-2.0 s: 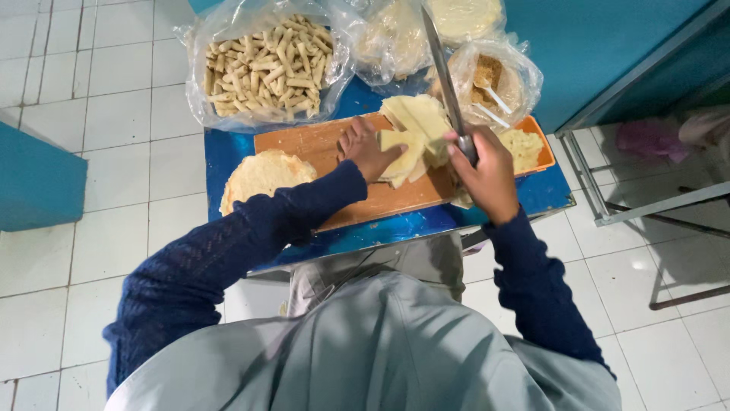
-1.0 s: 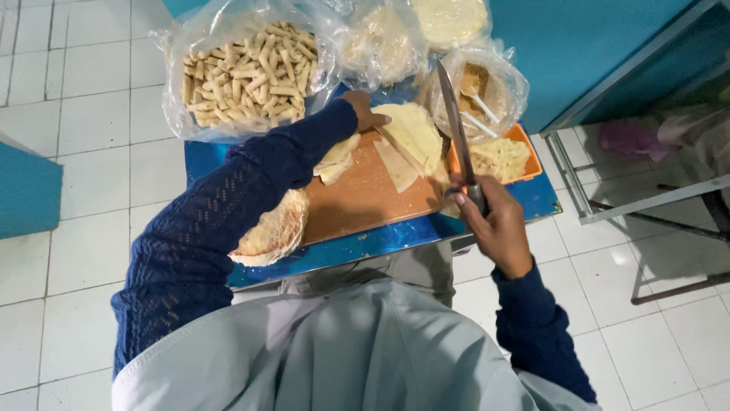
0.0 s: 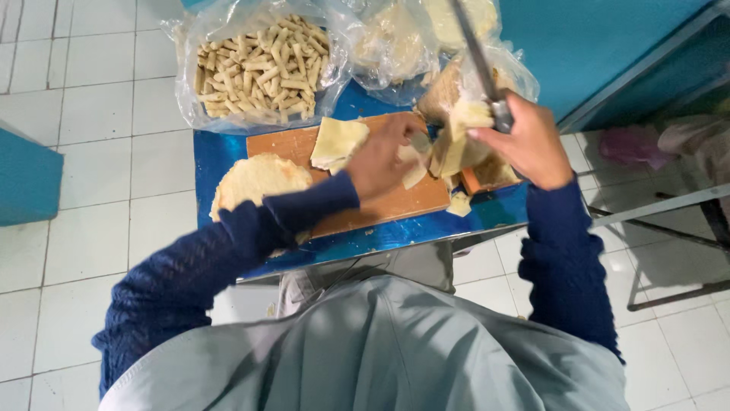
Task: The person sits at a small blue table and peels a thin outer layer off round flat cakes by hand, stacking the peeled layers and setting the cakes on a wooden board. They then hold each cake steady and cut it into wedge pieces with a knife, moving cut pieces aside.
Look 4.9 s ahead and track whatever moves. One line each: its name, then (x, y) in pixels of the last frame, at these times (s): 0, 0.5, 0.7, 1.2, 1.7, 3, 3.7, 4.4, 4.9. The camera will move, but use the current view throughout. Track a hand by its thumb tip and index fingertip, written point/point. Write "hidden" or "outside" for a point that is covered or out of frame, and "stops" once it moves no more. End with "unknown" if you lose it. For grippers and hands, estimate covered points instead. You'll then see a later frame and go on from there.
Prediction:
kitchen knife: (481, 66) (446, 120) (446, 121) (419, 201) (415, 203) (405, 191) (321, 126) (190, 198) (215, 195)
cut stack of pastry sheets: (460, 137) (404, 184) (406, 179) (385, 183) stops
thin triangular pastry sheet: (415, 160) (402, 143) stops
left hand: (421, 157)/(418, 125) (385, 193)/(381, 175) (385, 182)/(377, 166) (377, 201)/(377, 165) (389, 215)/(418, 179) (378, 194)/(407, 159) (346, 195)/(349, 167) (187, 256)/(182, 221) (217, 247)/(201, 196)
right hand: (469, 132)/(487, 115) (422, 165)/(431, 162) (429, 167)/(442, 159) (440, 249)/(457, 247) (436, 244)/(453, 246) (416, 224)/(432, 223) (346, 179)/(342, 147) (401, 127)/(401, 81) (334, 138)/(356, 131)

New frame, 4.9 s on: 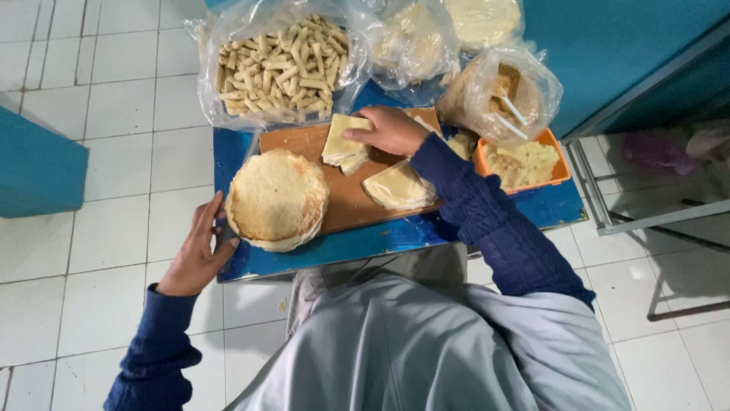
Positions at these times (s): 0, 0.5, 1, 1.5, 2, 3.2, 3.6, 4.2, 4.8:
kitchen knife: (232, 192) (228, 218) hidden hidden hidden hidden hidden hidden hidden
wedge stack of pastry sheets: (347, 142) (344, 145) (353, 143) (358, 145) (383, 105) (388, 54) (391, 57) (391, 57) hidden
wedge stack of pastry sheets: (432, 164) (433, 159) (434, 154) (433, 177) (424, 114) (421, 40) (421, 30) (417, 52) hidden
clear plastic bag of pastry wedges: (408, 43) (408, 43) (408, 43) (408, 43) (408, 43) hidden hidden (432, 34) (412, 26)
left hand: (233, 243)/(218, 193) (205, 206)/(193, 163) (344, 146)/(326, 132) (355, 154)/(334, 124) (382, 116)/(372, 93) unknown
right hand: (349, 138)/(372, 131) (347, 147)/(347, 118) (397, 178)/(411, 159) (434, 185)/(423, 155) (428, 112)/(426, 93) outside outside/(433, 26) (429, 29)/(434, 31) (397, 66)/(395, 24)

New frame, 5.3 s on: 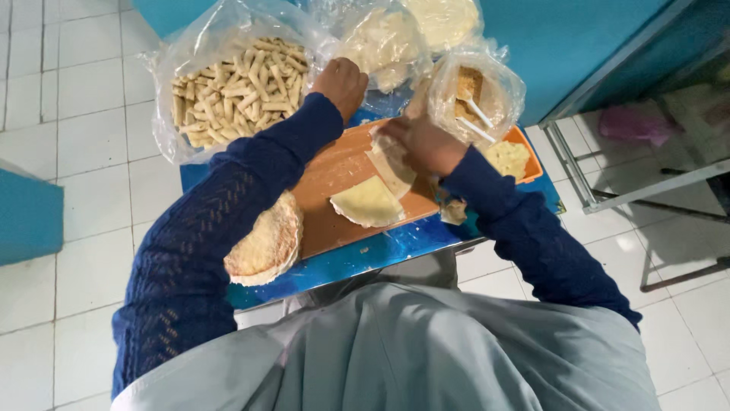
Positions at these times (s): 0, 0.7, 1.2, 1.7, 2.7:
thin triangular pastry sheet: (391, 163) (392, 137) (382, 138) (363, 149) (381, 140)
left hand: (356, 89)/(355, 77) (393, 143)/(399, 128) (388, 119)/(397, 116) (337, 125)/(336, 119) (386, 114)/(375, 113)
right hand: (394, 146)/(381, 128) (397, 119)/(401, 112) (392, 98)/(397, 97) (384, 123)/(387, 118) (387, 106)/(390, 109)

